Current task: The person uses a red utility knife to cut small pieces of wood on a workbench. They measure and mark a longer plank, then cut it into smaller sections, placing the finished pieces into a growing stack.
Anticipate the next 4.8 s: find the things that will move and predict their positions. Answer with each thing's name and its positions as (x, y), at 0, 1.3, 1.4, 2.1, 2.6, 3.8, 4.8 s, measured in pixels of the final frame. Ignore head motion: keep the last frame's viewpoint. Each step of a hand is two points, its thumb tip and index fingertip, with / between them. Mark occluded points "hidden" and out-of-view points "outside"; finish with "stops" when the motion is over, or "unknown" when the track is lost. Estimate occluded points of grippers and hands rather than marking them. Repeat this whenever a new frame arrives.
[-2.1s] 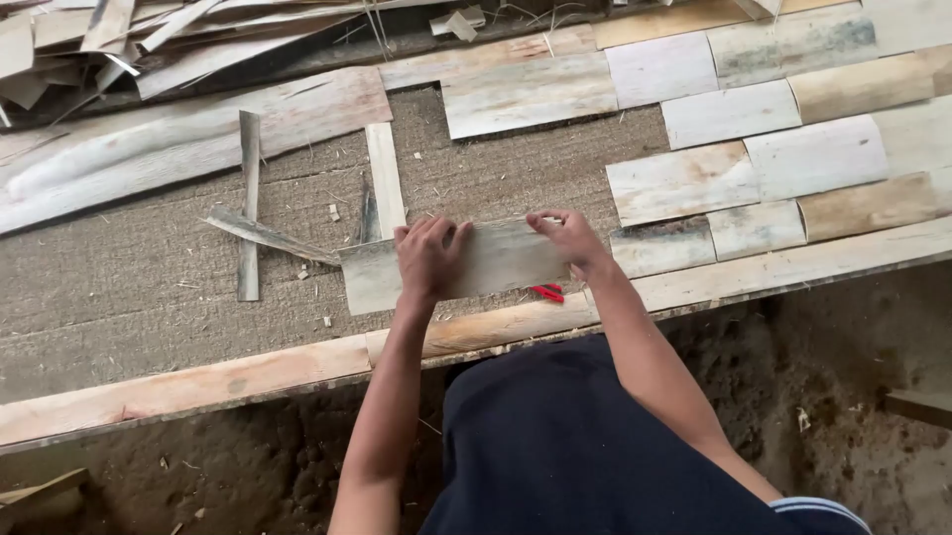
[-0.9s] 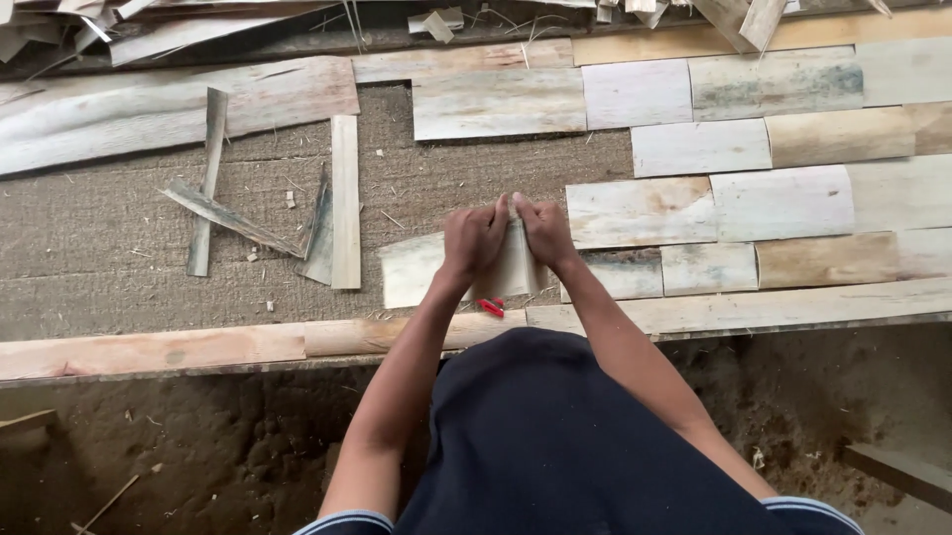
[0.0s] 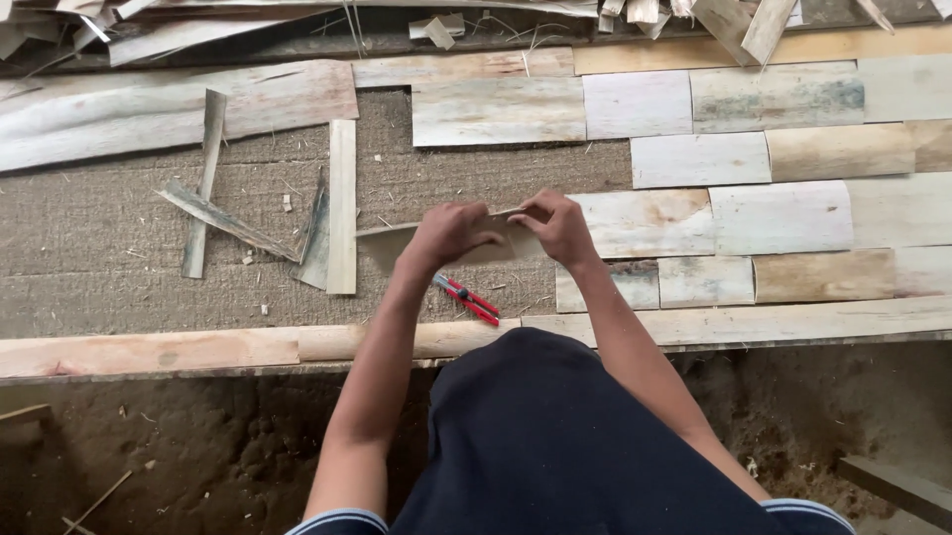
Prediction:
long pale grey veneer strip: (446, 242) (439, 252) (439, 253) (435, 240) (423, 243) (357, 278) (400, 234)
red utility knife: (469, 299) (469, 299) (469, 299) (469, 299) (469, 299) (489, 212) (489, 196)
small square veneer offcut: hidden hidden hidden hidden (541, 207) (325, 250) (325, 250)
left hand: (491, 239)/(482, 225) (501, 204)/(481, 232) (501, 204)/(482, 231) (483, 182)/(472, 212) (476, 179)/(469, 209) (376, 227)/(375, 228) (456, 213)/(446, 184)
right hand: (509, 219)/(515, 211) (519, 196)/(531, 228) (521, 195)/(531, 230) (524, 202)/(532, 220) (536, 194)/(541, 211) (485, 227)/(496, 229) (479, 221)/(495, 232)

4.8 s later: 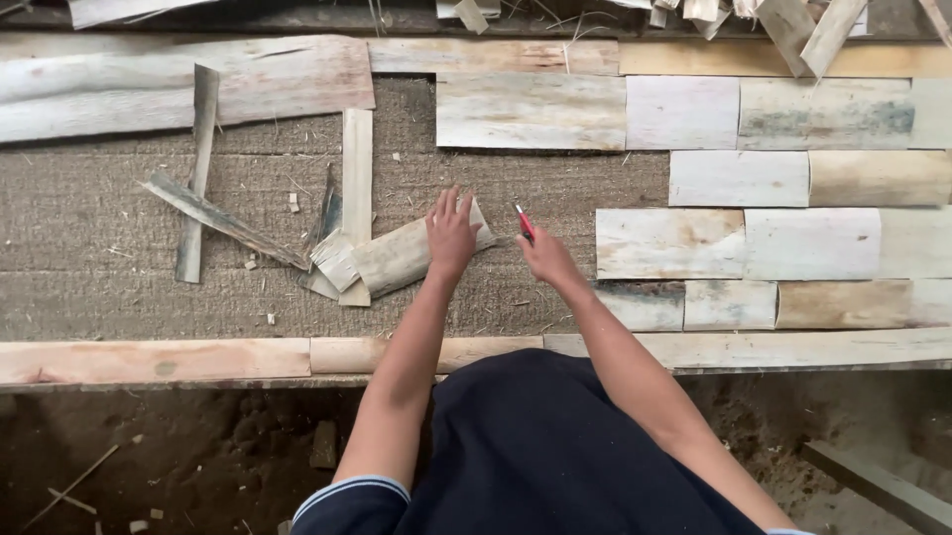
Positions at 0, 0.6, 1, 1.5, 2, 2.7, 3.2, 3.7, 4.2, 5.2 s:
long pale grey veneer strip: (418, 248) (417, 248) (415, 249) (420, 246) (417, 246) (420, 248) (424, 254) (414, 275) (395, 288) (484, 238)
red utility knife: (525, 224) (482, 212) (479, 220) (496, 250) (497, 259) (525, 263) (548, 293) stops
left hand: (479, 228)/(470, 195) (473, 244)/(462, 206) (477, 248)/(461, 206) (479, 243)/(460, 203) (478, 244)/(459, 204) (481, 260)/(463, 207) (480, 274)/(467, 214) (473, 289)/(466, 239) (455, 265)/(464, 267) (422, 206)/(410, 192)
right hand: (509, 245)/(523, 255) (475, 232)/(490, 235) (469, 245)/(483, 242) (486, 270)/(502, 271) (492, 280)/(504, 278) (520, 273)/(540, 263) (502, 259)/(499, 253) (491, 264)/(490, 262) (470, 261)/(472, 256) (518, 288)/(526, 272)

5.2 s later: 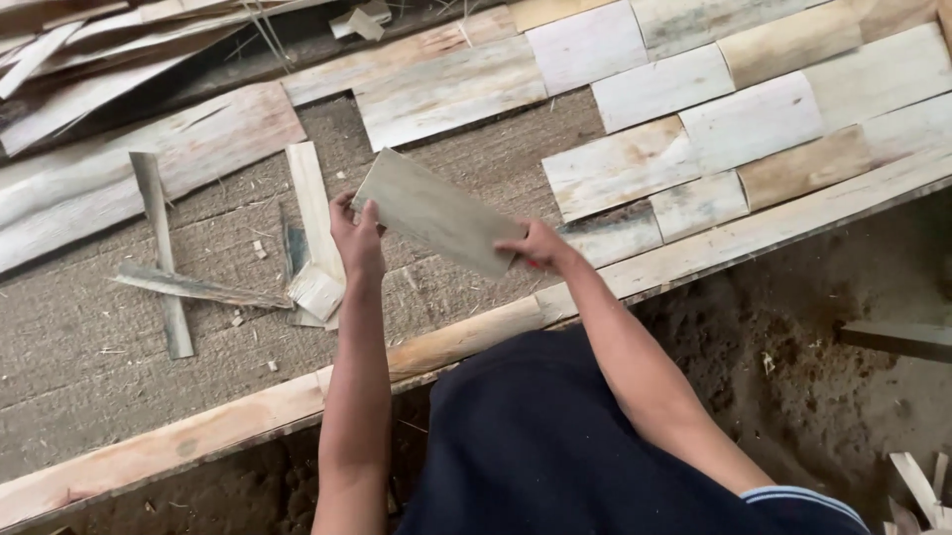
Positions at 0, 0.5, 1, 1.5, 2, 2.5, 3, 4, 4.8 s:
long pale grey veneer strip: (439, 213) (535, 195) (545, 171) (540, 163) (527, 186) (528, 197) (444, 221) (423, 248) (422, 247)
red utility knife: (533, 263) (533, 263) (533, 263) (533, 263) (533, 263) (533, 263) (533, 263) (467, 185) (471, 195)
left hand: (370, 202)/(354, 193) (464, 211)/(479, 198) (501, 203)/(474, 175) (490, 188)/(466, 176) (477, 212)/(463, 202) (473, 224)/(459, 212) (410, 265)/(392, 260) (472, 234)/(451, 203) (469, 232)/(448, 201)
right hand: (487, 248)/(491, 234) (591, 174)/(591, 163) (600, 150)/(608, 135) (603, 118)/(603, 115) (596, 135)/(594, 139) (600, 150)/(597, 153) (536, 226)/(537, 215) (467, 198)/(480, 199) (474, 219)/(484, 213)

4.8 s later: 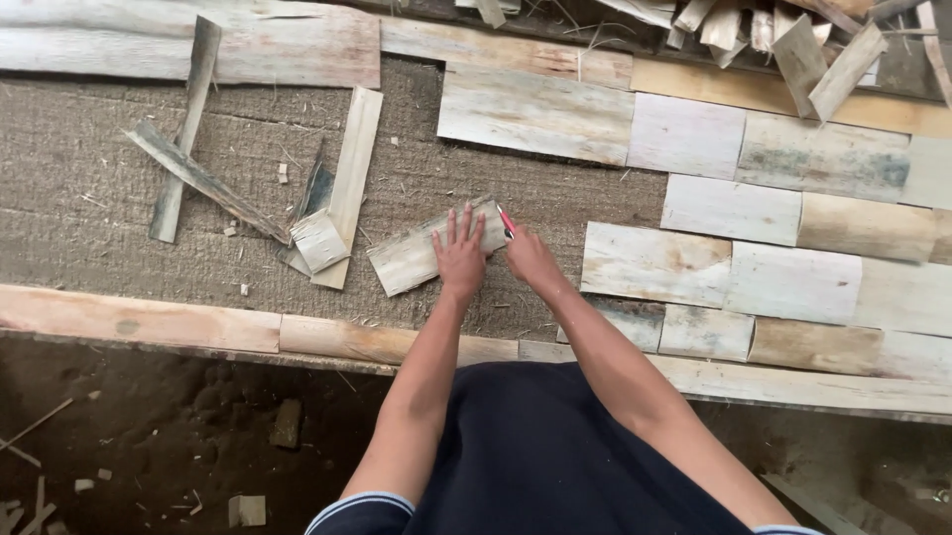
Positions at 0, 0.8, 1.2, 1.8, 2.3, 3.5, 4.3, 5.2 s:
long pale grey veneer strip: (437, 247) (483, 236) (582, 215) (605, 192) stops
red utility knife: (507, 223) (528, 320) stops
left hand: (489, 254)/(483, 216) (526, 263)/(536, 205) (565, 231)/(536, 182) (563, 216)/(536, 182) (560, 215)/(538, 178) (552, 216)/(535, 181) (590, 252)/(582, 235) (589, 259)/(584, 241)
right hand: (499, 251)/(512, 248) (563, 239)/(560, 235) (635, 233)/(637, 225) (660, 209)/(671, 198) (667, 210)/(672, 200) (668, 212)/(672, 198) (736, 262)/(742, 255) (728, 276)/(736, 269)

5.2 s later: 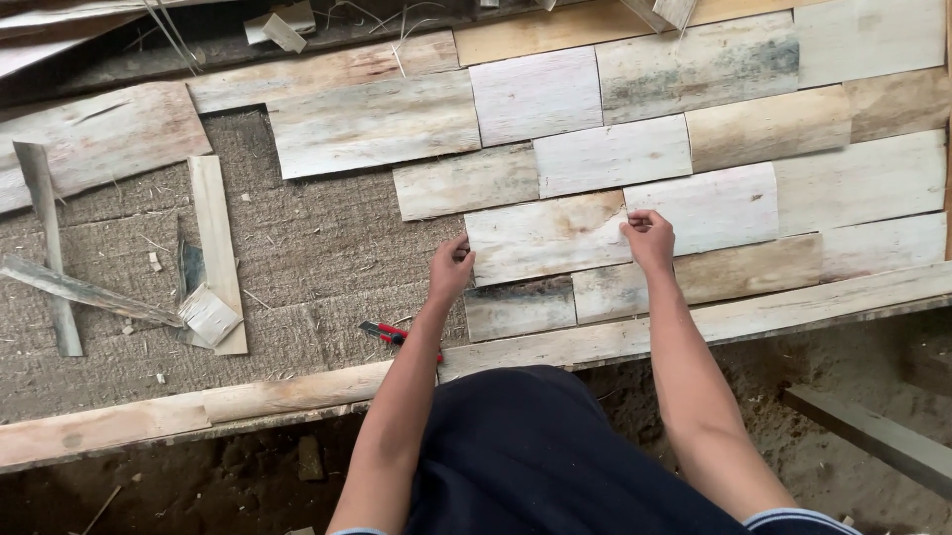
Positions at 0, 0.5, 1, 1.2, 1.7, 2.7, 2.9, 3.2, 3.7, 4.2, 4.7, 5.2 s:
left hand: (473, 253)/(466, 235) (474, 253)/(468, 235) (475, 254)/(469, 237) (471, 261)/(470, 248) (480, 306)/(487, 280) (472, 311)/(459, 293) (471, 312)/(464, 301) (469, 313)/(464, 297) (468, 314)/(465, 299) (469, 314)/(466, 298) (469, 316)/(464, 297) (472, 317)/(462, 292)
right hand: (621, 229)/(628, 219) (623, 229)/(629, 218) (623, 230)/(629, 219) (627, 229)/(629, 223) (546, 297)/(538, 274) (575, 307)/(578, 298) (574, 307)/(576, 298) (572, 308)/(571, 300) (574, 306)/(573, 298) (576, 304)/(575, 295) (580, 303)/(583, 290) (581, 306)/(604, 271)

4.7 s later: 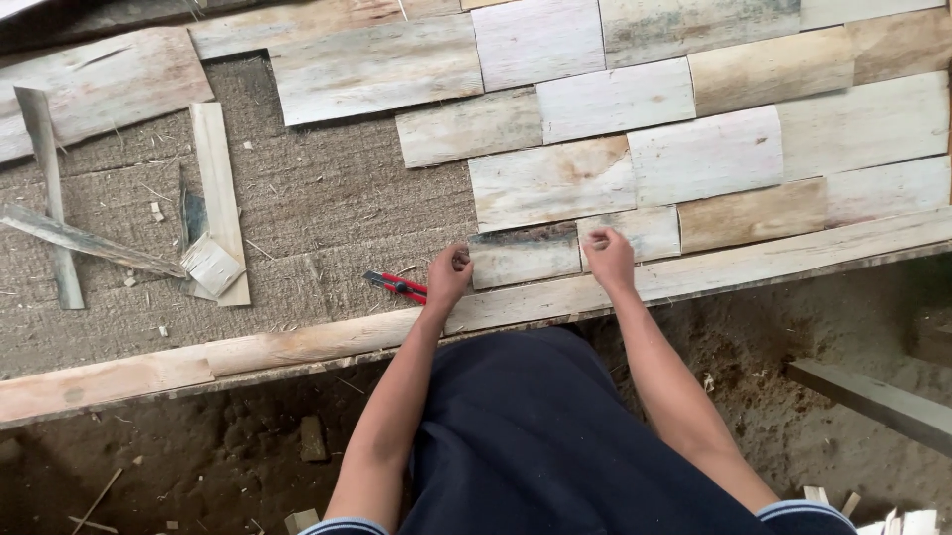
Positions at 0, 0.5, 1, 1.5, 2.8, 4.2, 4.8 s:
red utility knife: (400, 285) (400, 285) (400, 285) (400, 285) (398, 284) (396, 222) (394, 223)
veneer piece with dark stained edge: (524, 254) (523, 254) (523, 254) (523, 254) (170, 166) stops
left hand: (472, 265)/(467, 246) (474, 266)/(464, 241) (474, 266)/(463, 244) (482, 263)/(468, 236) (237, 274)/(193, 253) (244, 307)/(186, 271) (245, 307)/(186, 271)
right hand: (582, 247)/(586, 235) (584, 250)/(606, 214) (582, 249)/(605, 214) (582, 250)/(604, 214) (397, 308)/(413, 278) (371, 264)/(401, 242) (368, 263)/(399, 240)

